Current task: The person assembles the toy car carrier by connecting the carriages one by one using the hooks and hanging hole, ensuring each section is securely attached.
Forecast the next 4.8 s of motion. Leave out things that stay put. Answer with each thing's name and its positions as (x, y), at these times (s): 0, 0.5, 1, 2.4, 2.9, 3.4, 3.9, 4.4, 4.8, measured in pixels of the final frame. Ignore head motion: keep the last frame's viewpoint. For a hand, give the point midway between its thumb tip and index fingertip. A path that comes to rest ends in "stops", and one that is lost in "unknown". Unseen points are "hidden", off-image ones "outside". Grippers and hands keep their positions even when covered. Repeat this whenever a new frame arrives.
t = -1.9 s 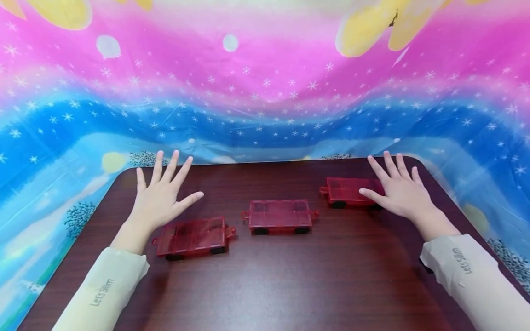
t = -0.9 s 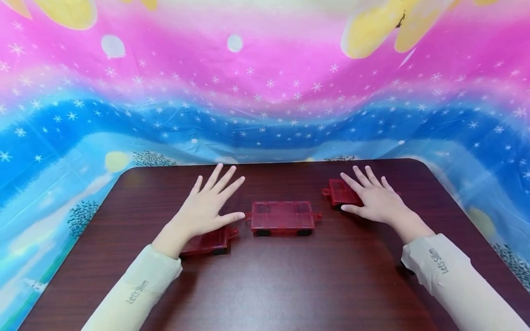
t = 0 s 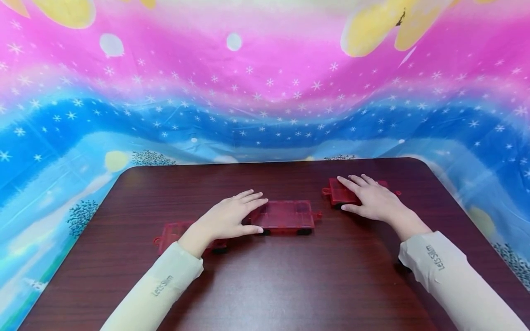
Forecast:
translucent red toy carriage: (360, 191) (361, 192) (361, 196) (361, 205) (359, 209) stops
right hand: (343, 193) (345, 193) (347, 197) (345, 209) (343, 213) (340, 215) stops

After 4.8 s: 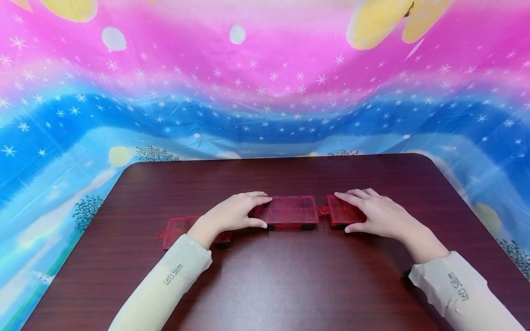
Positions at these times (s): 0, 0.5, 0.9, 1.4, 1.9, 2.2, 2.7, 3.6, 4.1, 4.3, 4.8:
translucent red toy carriage: (199, 232) (199, 232) (199, 232) (199, 232) (199, 231) (200, 231) (199, 231) (203, 224) (208, 220) stops
left hand: (272, 213) (268, 211) (253, 210) (230, 218) (225, 230) (226, 230) (225, 230) (228, 223) (234, 219) stops
right hand: (343, 212) (334, 208) (316, 204) (297, 207) (286, 214) stops

